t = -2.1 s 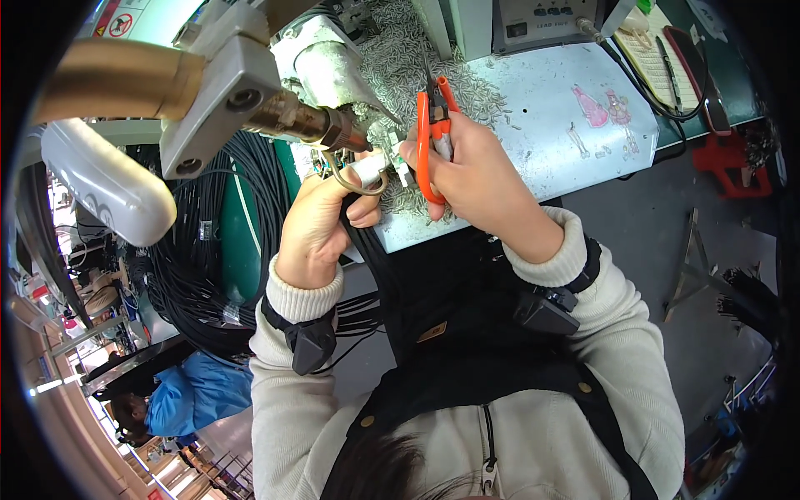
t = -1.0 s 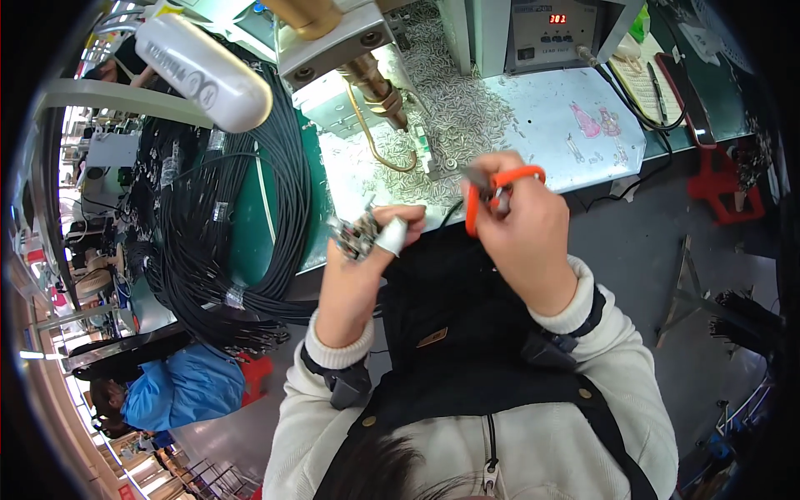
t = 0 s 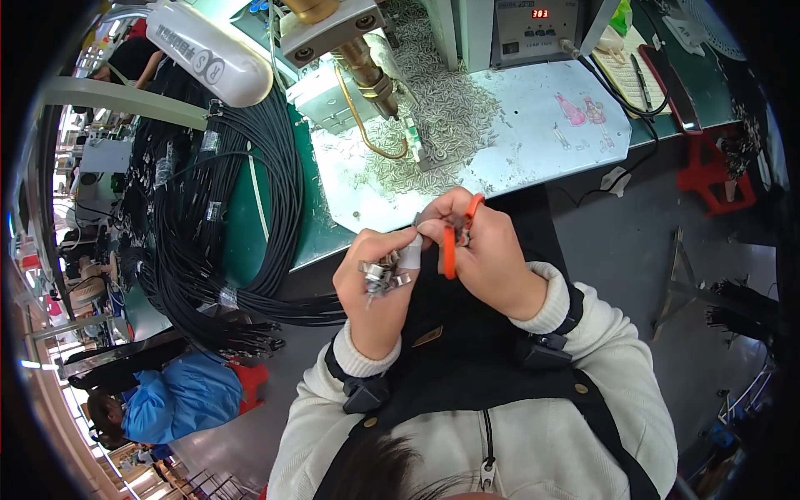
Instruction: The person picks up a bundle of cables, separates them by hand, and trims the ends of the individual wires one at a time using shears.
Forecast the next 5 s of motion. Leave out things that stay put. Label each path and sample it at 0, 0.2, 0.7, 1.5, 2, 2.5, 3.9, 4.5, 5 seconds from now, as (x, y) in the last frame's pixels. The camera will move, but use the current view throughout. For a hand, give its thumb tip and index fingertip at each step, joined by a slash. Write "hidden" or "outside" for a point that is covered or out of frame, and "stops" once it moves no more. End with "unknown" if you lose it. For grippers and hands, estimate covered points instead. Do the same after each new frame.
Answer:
orange-handled shears: (458, 234) (466, 220) (444, 248) (435, 126) (431, 127) (474, 164) (469, 208) (442, 242) (435, 125)
bundle of black cables with metal connectors: (382, 271) (376, 258) (355, 247) (353, 152) (351, 152) (342, 217) (355, 235) (347, 211) (352, 151)
left hand: (410, 247)/(404, 229) (414, 243)/(408, 227) (405, 234)/(397, 221) (384, 150)/(386, 147) (384, 154)/(382, 150) (395, 216)/(399, 191) (407, 233)/(397, 216) (392, 210)/(390, 201) (384, 150)/(386, 147)
right hand: (428, 225)/(428, 221) (428, 223)/(432, 222) (426, 258)/(453, 248) (417, 136)/(427, 144) (418, 142)/(425, 140) (450, 173)/(455, 160) (423, 213)/(426, 220) (421, 251)/(443, 251) (417, 134)/(423, 139)

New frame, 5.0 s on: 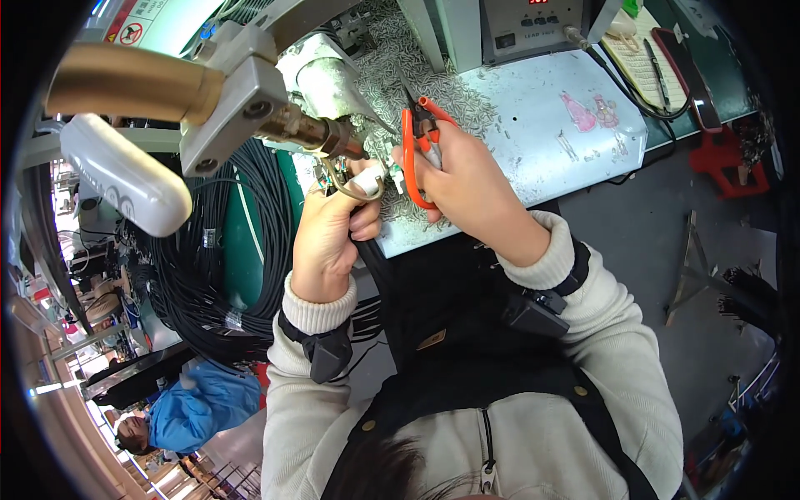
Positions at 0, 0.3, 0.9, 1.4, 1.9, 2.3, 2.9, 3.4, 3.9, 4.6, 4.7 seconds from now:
orange-handled shears: (421, 140) (421, 142) (439, 166) (449, 220) (450, 243) (455, 238) (432, 270) (431, 141) (416, 142) (460, 230) (448, 252)
bundle of black cables with metal connectors: (332, 176) (333, 185) (324, 208) (355, 278) (347, 296) (345, 275) (322, 266) (333, 173) (328, 186) (351, 268) (358, 272)
left hand: (367, 173)/(370, 167) (367, 179)/(368, 170) (371, 212)/(377, 193) (405, 271)/(405, 252) (403, 267)/(388, 259) (400, 262)/(388, 249) (381, 255)/(376, 242) (371, 175)/(372, 164) (364, 182)/(364, 173) (402, 267)/(404, 236) (406, 274)/(409, 242)
right hand: (400, 154)/(410, 155) (405, 157)/(409, 151) (409, 176)/(420, 176) (417, 249)/(423, 225) (412, 252)/(420, 249) (411, 243)/(416, 251) (412, 281)/(438, 273) (405, 154)/(419, 163) (402, 160)/(404, 160) (435, 212)/(442, 202) (433, 221)/(439, 210)

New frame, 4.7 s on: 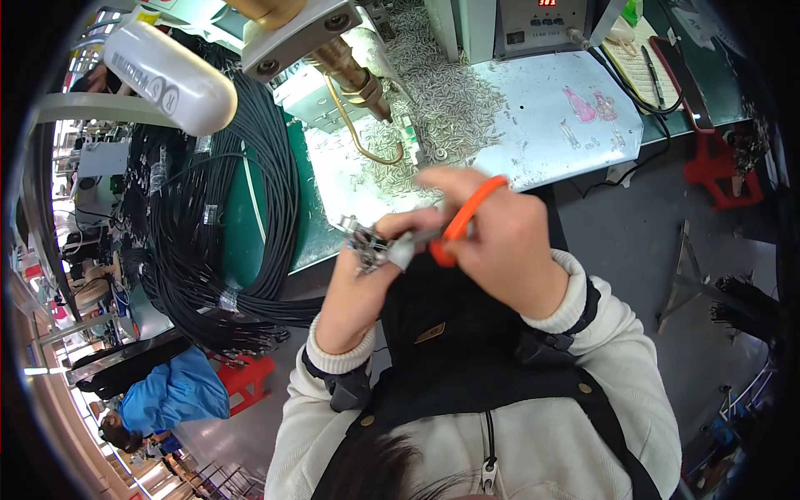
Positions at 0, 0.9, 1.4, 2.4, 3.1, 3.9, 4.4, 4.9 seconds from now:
orange-handled shears: (458, 225) (458, 238) (457, 246) (443, 248) (433, 122) (449, 138) (457, 241) (453, 231)
bundle of black cables with metal connectors: (366, 245) (357, 279) (382, 284) (342, 233) (338, 152) (337, 167) (435, 268) (381, 261)
left hand: (414, 249)/(418, 219) (414, 257)/(399, 240) (412, 253)/(400, 238) (397, 231)/(389, 215) (375, 152)/(377, 148) (384, 172)/(395, 162) (460, 278)/(471, 267) (419, 264)/(424, 241)
right hand: (445, 194)/(450, 184) (419, 240)/(422, 224) (422, 235)/(426, 227) (422, 262)/(448, 253) (411, 135)/(420, 141) (421, 150)/(430, 158) (428, 242)/(427, 237) (441, 232)/(437, 208)

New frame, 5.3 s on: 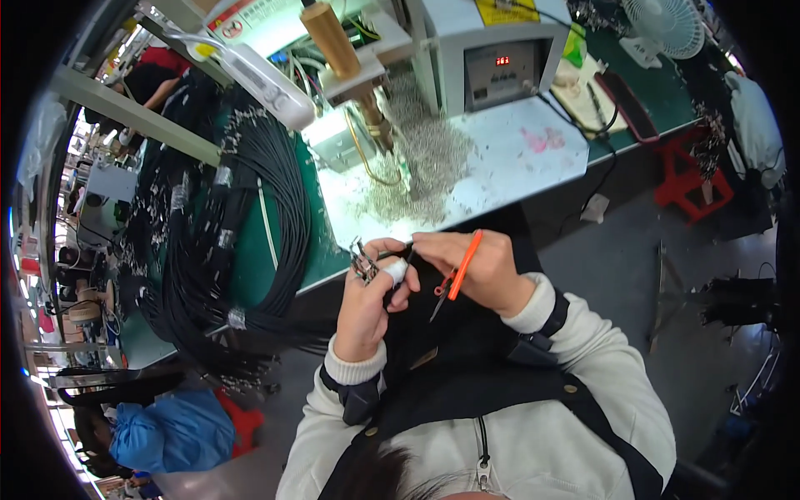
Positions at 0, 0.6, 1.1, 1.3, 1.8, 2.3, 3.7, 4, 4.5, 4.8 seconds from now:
orange-handled shears: (455, 275) (460, 241) (457, 254) (465, 250) (427, 276) (429, 168) (433, 239) (431, 232) (441, 280) (455, 272)
bundle of black cables with metal connectors: (366, 265) (371, 274) (363, 274) (354, 270) (352, 261) (350, 192) (359, 258) (381, 261) (355, 267) (359, 266)
left hand: (399, 268)/(400, 246) (409, 260)/(400, 250) (406, 264)/(398, 254) (398, 261)/(391, 252) (394, 253)/(388, 242) (384, 187)/(384, 181) (400, 255)/(401, 228) (411, 269)/(410, 247) (396, 266)/(392, 240) (389, 277)/(389, 254)
right hand: (434, 253)/(425, 245) (421, 250)/(416, 240) (424, 254)/(421, 245) (426, 244)/(428, 237) (415, 282)/(436, 281) (409, 176)/(420, 181) (420, 226)/(422, 212) (405, 250)/(409, 240) (416, 246)/(411, 229) (418, 263)/(408, 248)

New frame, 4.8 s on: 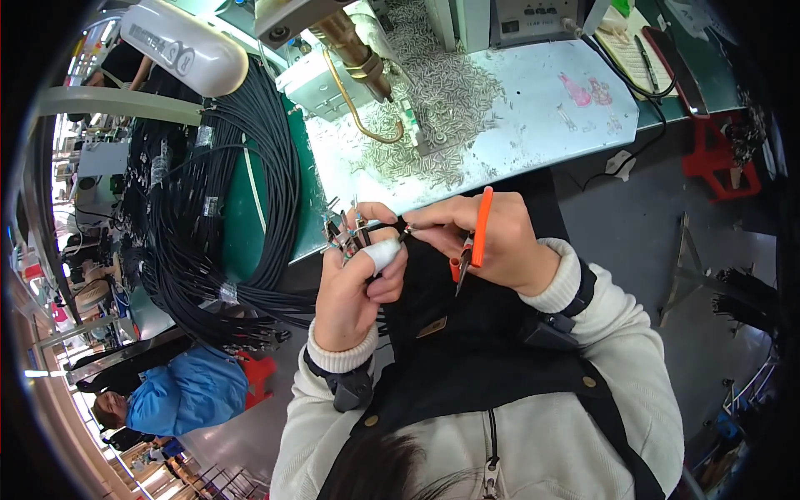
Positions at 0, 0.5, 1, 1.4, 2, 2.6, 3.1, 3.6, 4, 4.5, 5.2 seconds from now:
orange-handled shears: (472, 244) (472, 205) (434, 246) (457, 215) (432, 99) (435, 104) (443, 173) (451, 229) (464, 218) (473, 197) (442, 227)
bundle of black cables with metal connectors: (350, 234) (352, 253) (336, 246) (339, 178) (342, 130) (339, 131) (370, 217) (341, 219) (353, 234) (344, 227) (339, 197)
left hand: (388, 248)/(389, 215) (409, 237)/(395, 224) (393, 230)/(385, 220) (384, 181)/(384, 172) (379, 128)/(380, 127) (377, 131)/(382, 132) (412, 217)/(417, 204) (398, 225)/(390, 202) (401, 223)/(391, 201) (406, 217)/(391, 201) (394, 194)/(391, 186)
right hand: (427, 227)/(412, 212) (421, 211)/(419, 208) (415, 260)/(440, 243) (427, 210)/(434, 221) (411, 111)/(421, 116) (409, 114)/(422, 117) (412, 180)/(416, 169) (424, 202)/(408, 175) (422, 202)/(426, 185) (423, 204)/(424, 199) (420, 236)/(441, 232)

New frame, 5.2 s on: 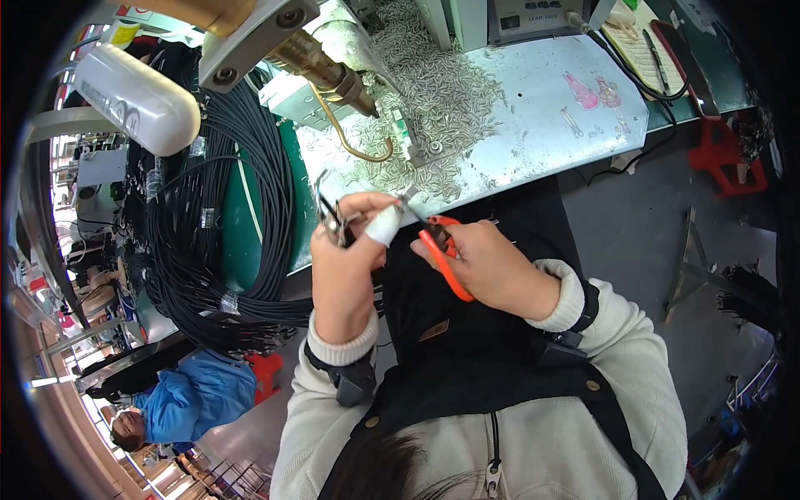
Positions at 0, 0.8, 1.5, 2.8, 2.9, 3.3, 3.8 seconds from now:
orange-handled shears: (440, 245) (432, 117) (456, 140) (472, 225) (471, 207) (469, 222) (437, 253)
bundle of black cables with metal connectors: (334, 220) (336, 158) (330, 192) (361, 275) (367, 280) (352, 258) (342, 261)
left hand: (390, 215)/(386, 207) (376, 149)/(376, 150) (370, 189)/(387, 181) (405, 255)/(390, 232) (400, 258)/(390, 236) (404, 242)/(388, 222) (396, 243)/(383, 226)
right hand: (417, 255)/(440, 250) (403, 130)/(418, 133) (420, 154)/(425, 156) (427, 231)/(425, 221) (421, 240)/(418, 238) (420, 228)/(417, 224) (416, 269)/(441, 248)

